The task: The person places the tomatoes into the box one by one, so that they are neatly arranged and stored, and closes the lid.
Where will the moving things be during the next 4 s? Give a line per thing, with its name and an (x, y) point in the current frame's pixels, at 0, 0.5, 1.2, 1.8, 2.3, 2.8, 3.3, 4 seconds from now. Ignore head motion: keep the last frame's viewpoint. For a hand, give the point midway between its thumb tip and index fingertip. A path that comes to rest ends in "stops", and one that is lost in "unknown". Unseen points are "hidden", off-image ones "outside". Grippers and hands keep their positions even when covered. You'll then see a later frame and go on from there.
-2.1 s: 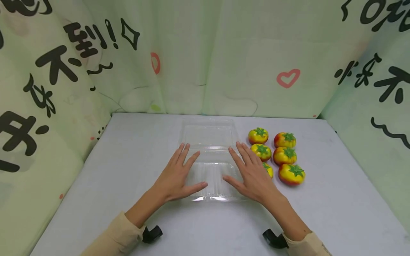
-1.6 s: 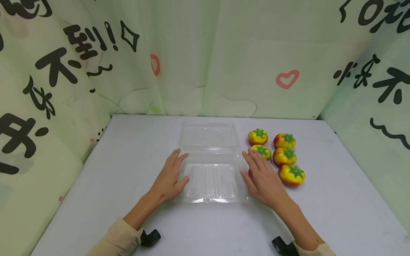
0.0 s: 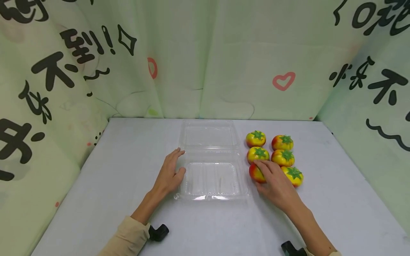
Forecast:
red-yellow tomato: (259, 172) (253, 161) (237, 158) (225, 158) (215, 161) (208, 162) (201, 163) (197, 162)
right hand: (260, 172) (253, 163) (238, 159) (226, 160) (216, 161) (209, 162) (204, 163) (201, 161)

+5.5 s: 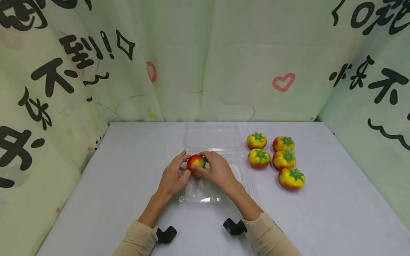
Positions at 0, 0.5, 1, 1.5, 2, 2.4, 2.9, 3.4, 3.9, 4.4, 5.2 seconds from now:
right hand: (203, 161) (208, 156) (221, 154) (231, 151) (240, 149) (249, 149) (256, 149) (259, 153) (258, 156) stops

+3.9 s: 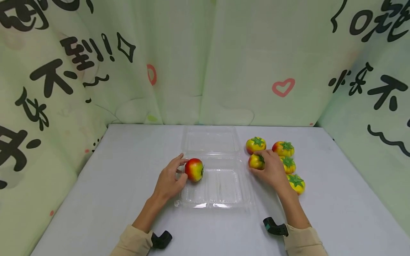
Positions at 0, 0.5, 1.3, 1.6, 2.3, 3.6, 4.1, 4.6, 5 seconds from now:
red-yellow tomato: (258, 162) (257, 162) (258, 161) (259, 158) (256, 155) (232, 162) (219, 171) (210, 176) (201, 182)
right hand: (257, 160) (258, 161) (260, 160) (260, 157) (257, 154) (234, 163) (221, 171) (212, 175) (204, 181)

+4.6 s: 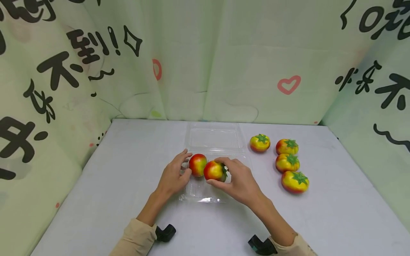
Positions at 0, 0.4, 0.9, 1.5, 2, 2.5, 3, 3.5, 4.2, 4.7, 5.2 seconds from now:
red-yellow tomato: (215, 172) (206, 178) (200, 184) (198, 185) stops
right hand: (217, 171) (209, 177) (203, 181) (201, 182) (202, 183) (203, 182) (212, 177) (223, 170) (233, 160) (241, 153) (247, 148)

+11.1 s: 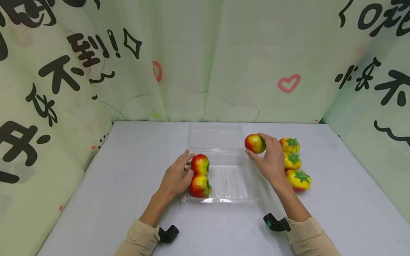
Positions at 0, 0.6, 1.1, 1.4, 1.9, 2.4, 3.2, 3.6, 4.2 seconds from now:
red-yellow tomato: (255, 144) (248, 146) (241, 148) (237, 150) (227, 157) (222, 162) (218, 164) stops
right hand: (258, 143) (250, 145) (244, 147) (239, 149) (230, 156) (225, 161) (221, 164) stops

